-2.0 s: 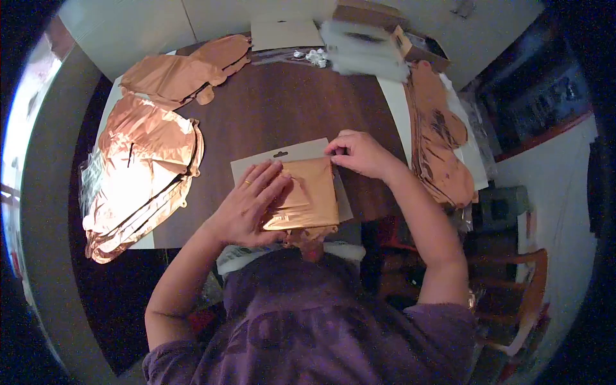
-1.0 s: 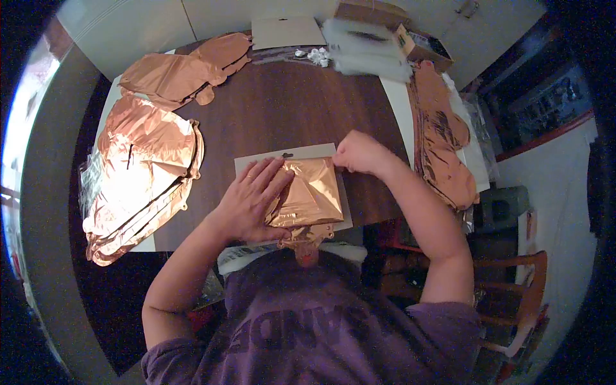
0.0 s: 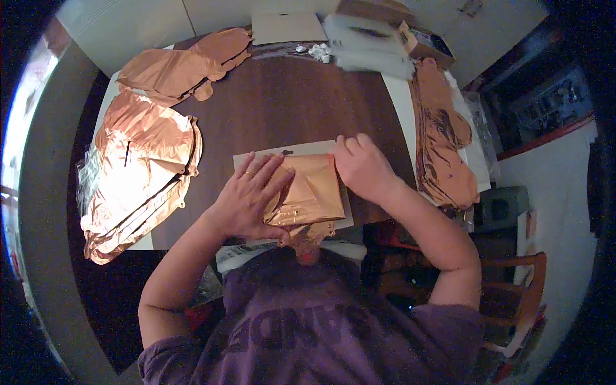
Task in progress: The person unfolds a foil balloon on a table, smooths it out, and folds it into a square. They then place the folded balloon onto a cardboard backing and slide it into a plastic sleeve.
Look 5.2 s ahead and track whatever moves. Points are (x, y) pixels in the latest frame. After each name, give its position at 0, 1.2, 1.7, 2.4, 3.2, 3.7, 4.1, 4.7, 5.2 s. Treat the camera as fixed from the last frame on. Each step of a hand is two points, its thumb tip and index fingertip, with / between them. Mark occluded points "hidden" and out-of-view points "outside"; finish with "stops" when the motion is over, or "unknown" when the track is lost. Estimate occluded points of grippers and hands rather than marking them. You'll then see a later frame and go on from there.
folded rose-gold foil balloon: (302, 190) (298, 191) (289, 192) stops
right hand: (343, 164)/(341, 152) (323, 186)/(340, 139) (297, 198)/(309, 154) unknown

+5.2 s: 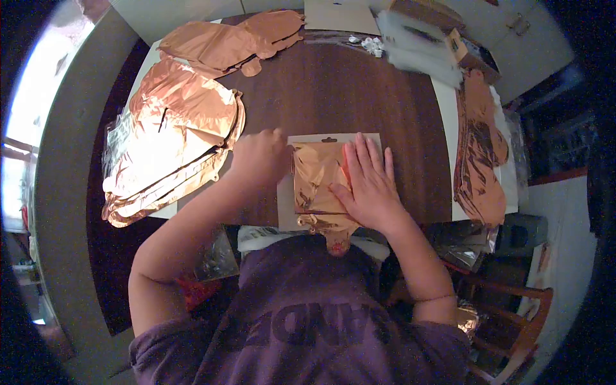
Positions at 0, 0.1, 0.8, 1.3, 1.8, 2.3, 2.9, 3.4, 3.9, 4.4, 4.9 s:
small white ribbon bundle: hidden hidden hidden hidden hidden hidden hidden hidden (382, 71) (353, 220) hidden
left hand: (291, 151)/(276, 147) (315, 166)/(304, 144) (306, 172)/(298, 128) (326, 198)/(314, 146) (338, 191)/(333, 143) (295, 200)/(285, 147) (302, 213)/(316, 184) (301, 211)/(313, 182) (300, 209)/(315, 183) (295, 184)/(313, 163) (300, 180)/(312, 158)

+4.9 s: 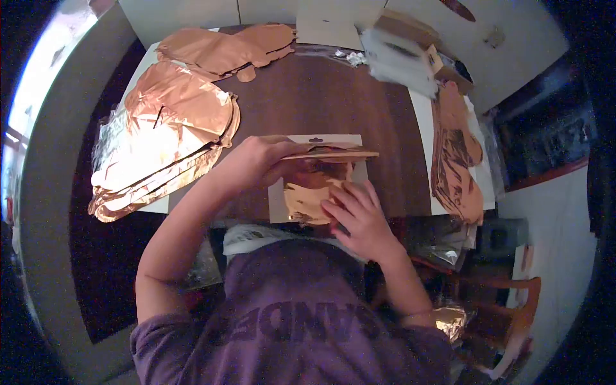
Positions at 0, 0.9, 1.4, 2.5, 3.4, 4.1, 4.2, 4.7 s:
folded rose-gold foil balloon: (321, 168) (321, 166) (318, 170) (335, 206) (393, 192) (364, 225) (362, 228) (346, 234)
cardboard backing card: (318, 180) (318, 180) (316, 177) (332, 211) (386, 197) (360, 227) (359, 230) (342, 234)
clear plastic sleeve with printed warning: hidden hidden hidden hidden (401, 63) (346, 141) (340, 143) (334, 145)
left hand: (294, 170)/(305, 150) (289, 182)/(306, 167) (311, 209)/(310, 163) (336, 234)/(330, 181) (393, 53)/(390, 53) (318, 169)/(320, 154) (322, 173)/(323, 157) (314, 169)/(315, 162)
right hand: (335, 229)/(327, 202) (355, 172)/(367, 160) (328, 166)/(340, 135) (346, 234)/(349, 224) (407, 218)/(407, 212) (389, 237)/(385, 224) (386, 238)/(383, 227) (374, 237)/(365, 227)

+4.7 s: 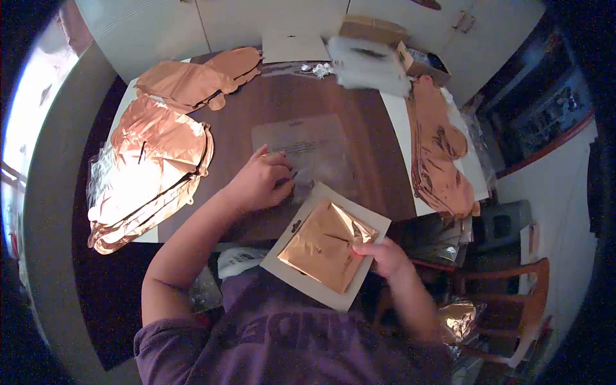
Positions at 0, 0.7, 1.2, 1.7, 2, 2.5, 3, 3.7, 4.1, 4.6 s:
folded rose-gold foil balloon: (327, 246) (324, 236) (328, 231) (307, 231) (306, 227) (295, 226) (305, 273) (296, 223) (301, 205) (310, 204)
cardboard backing card: (326, 246) (323, 238) (328, 233) (308, 230) (306, 226) (296, 226) (303, 269) (294, 211) (301, 205) (309, 207)
clear plastic sleeve with printed warning: (303, 161) (306, 160) (284, 170) (281, 174) (292, 166) (288, 167) (308, 216) (295, 205) (302, 201) (309, 203)
left hand: (286, 187)/(287, 180) (294, 187)/(292, 181) (288, 205)/(283, 200) (294, 213)/(301, 197) (304, 215)/(313, 202) (264, 203)/(270, 202) (264, 237)/(277, 245) (273, 259)/(283, 252) (296, 254)/(305, 254) (303, 252)/(313, 252)
right hand: (355, 247)/(347, 237) (353, 240)/(344, 226) (348, 249)/(353, 233) (327, 249)/(327, 245) (321, 247)/(321, 242) (313, 250)/(310, 246) (361, 232)/(347, 224) (301, 262)/(295, 240) (309, 249)/(301, 227) (317, 255)/(314, 238)

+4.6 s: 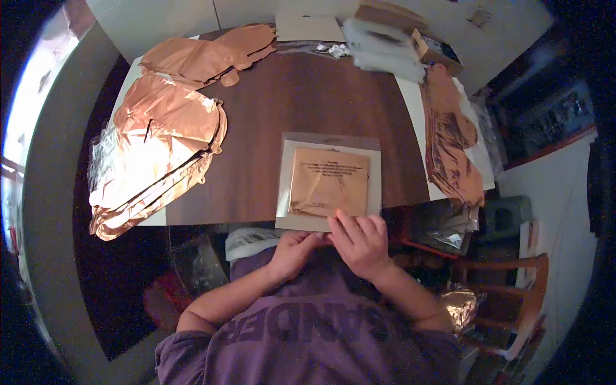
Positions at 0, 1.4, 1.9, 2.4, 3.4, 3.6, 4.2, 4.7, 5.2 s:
folded rose-gold foil balloon: (329, 184) (325, 170) (306, 158) (294, 154) (313, 134) (318, 146) (329, 157) (329, 158) (324, 170)
cardboard backing card: (329, 187) (329, 169) (311, 146) (293, 132) (309, 123) (310, 121) (317, 93) (331, 91) (331, 91)
clear plastic sleeve with printed warning: (329, 183) (329, 169) (311, 147) (293, 133) (309, 123) (310, 121) (317, 94) (331, 94) (331, 94)
left hand: (321, 234)/(330, 233) (312, 220)/(322, 189) (306, 207)/(319, 172) (305, 207)/(306, 178) (308, 170)/(306, 160) (306, 160)/(303, 150) (297, 122)/(294, 113) (341, 192)/(333, 137) (327, 209)/(331, 151)
right hand: (337, 237)/(335, 218) (352, 220)/(350, 190) (357, 199)/(351, 177) (361, 196)/(361, 172) (334, 167)/(327, 149) (340, 177)/(335, 162) (345, 187)/(341, 173) (342, 192)/(339, 184) (364, 146)/(363, 140)

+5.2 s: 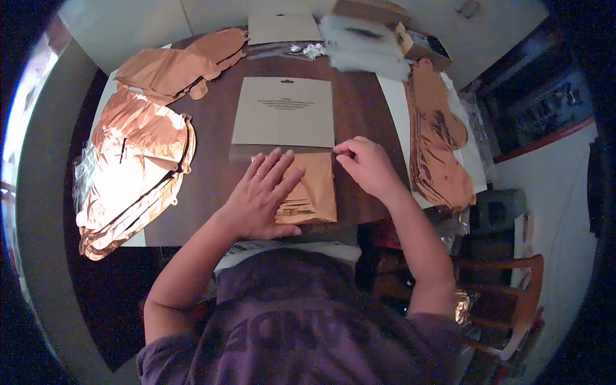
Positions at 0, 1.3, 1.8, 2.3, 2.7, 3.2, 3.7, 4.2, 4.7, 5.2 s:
left hand: (299, 229)/(300, 167) (308, 222)/(303, 168) (309, 224)/(300, 162) (312, 225)/(304, 163) (313, 225)/(304, 164) (314, 227)/(302, 165) (306, 227)/(293, 163) (265, 177)/(262, 153) (262, 166)/(264, 147) (257, 161)/(259, 140)
right hand: (339, 158)/(338, 150) (332, 164)/(329, 168) (335, 165)/(338, 175) (339, 168)/(344, 180) (336, 176)/(344, 161) (322, 202)/(336, 160) (301, 204)/(316, 162) (295, 206)/(316, 162) stops

